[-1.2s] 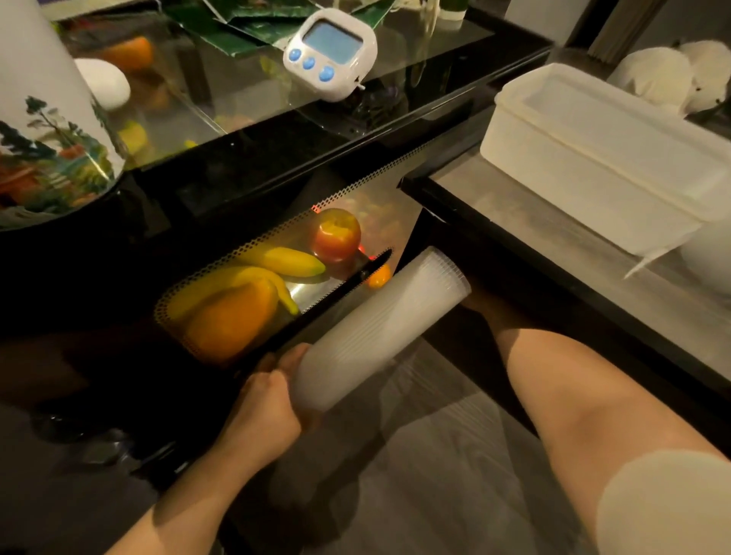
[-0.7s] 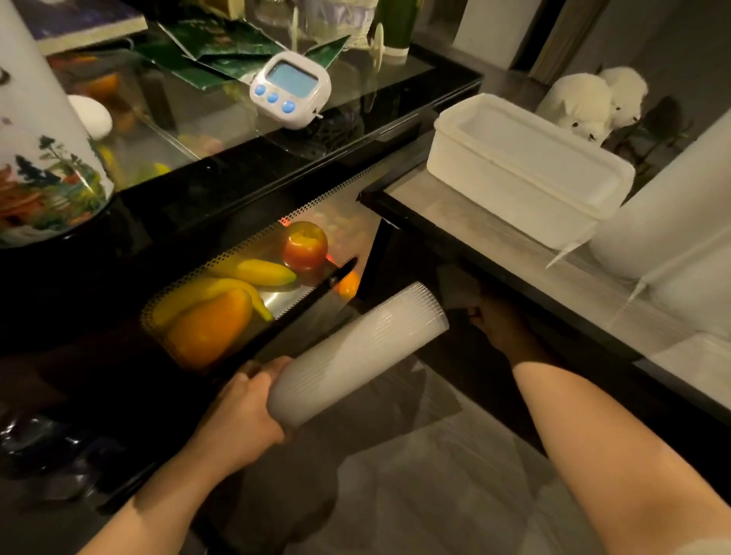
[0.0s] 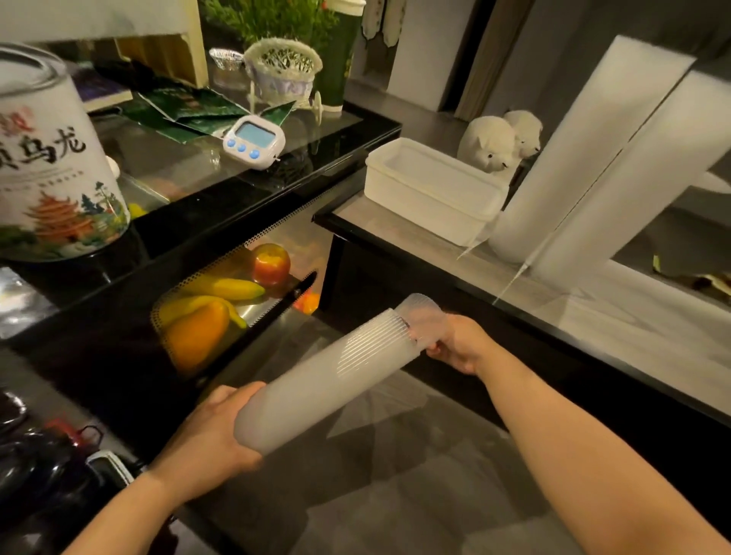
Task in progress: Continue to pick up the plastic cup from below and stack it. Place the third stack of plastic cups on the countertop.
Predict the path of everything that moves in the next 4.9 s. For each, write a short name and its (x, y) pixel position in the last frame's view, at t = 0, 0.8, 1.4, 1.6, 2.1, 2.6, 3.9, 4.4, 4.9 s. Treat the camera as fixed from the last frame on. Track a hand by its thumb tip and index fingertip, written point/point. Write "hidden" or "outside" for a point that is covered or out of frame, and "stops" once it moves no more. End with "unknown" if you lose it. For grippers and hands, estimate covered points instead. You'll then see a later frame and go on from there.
tall stack of ribbed plastic cups: (328, 380) (398, 298) outside outside (614, 158) (602, 179) (598, 181) (594, 189) (597, 187)
shorter stack of ribbed plastic cups: (585, 155) (585, 155) (585, 155) (585, 155) (585, 155) (585, 155) (589, 17) (462, 60) (438, 91)
left hand: (265, 461)/(276, 390) (344, 414)/(331, 319) (684, 300)/(644, 194) (666, 240)/(634, 157) (570, 242)/(560, 198) (526, 238)/(537, 177) (595, 39)/outside (476, 78)/(453, 15) (453, 105)/(432, 48)
right hand: (418, 326)/(408, 321) (535, 205)/(489, 211) (616, 207)/outside (619, 161)/outside (554, 193)/(655, 174) (551, 207)/(667, 189) (546, 213)/(651, 192) (541, 217)/(639, 204) (537, 216)/(628, 200)

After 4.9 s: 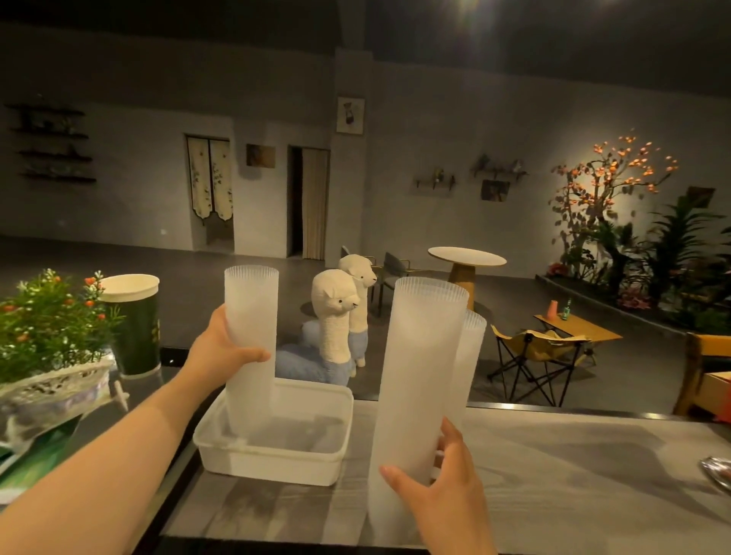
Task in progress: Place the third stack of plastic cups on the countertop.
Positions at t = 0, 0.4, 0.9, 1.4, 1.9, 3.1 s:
tall stack of ribbed plastic cups: (412, 406) (386, 287) (298, 332) (293, 343) stops
shorter stack of ribbed plastic cups: (464, 383) (464, 383) (464, 383) (464, 383) (464, 383) (326, 373)
left hand: (270, 354)/(234, 307) (266, 355)/(234, 309) (261, 361)/(232, 309) stops
right hand: (377, 466)/(439, 407) (331, 372)/(383, 316) (276, 379)/(309, 340) (280, 364)/(328, 329) (411, 388)/(493, 339) (302, 404)/(338, 348)

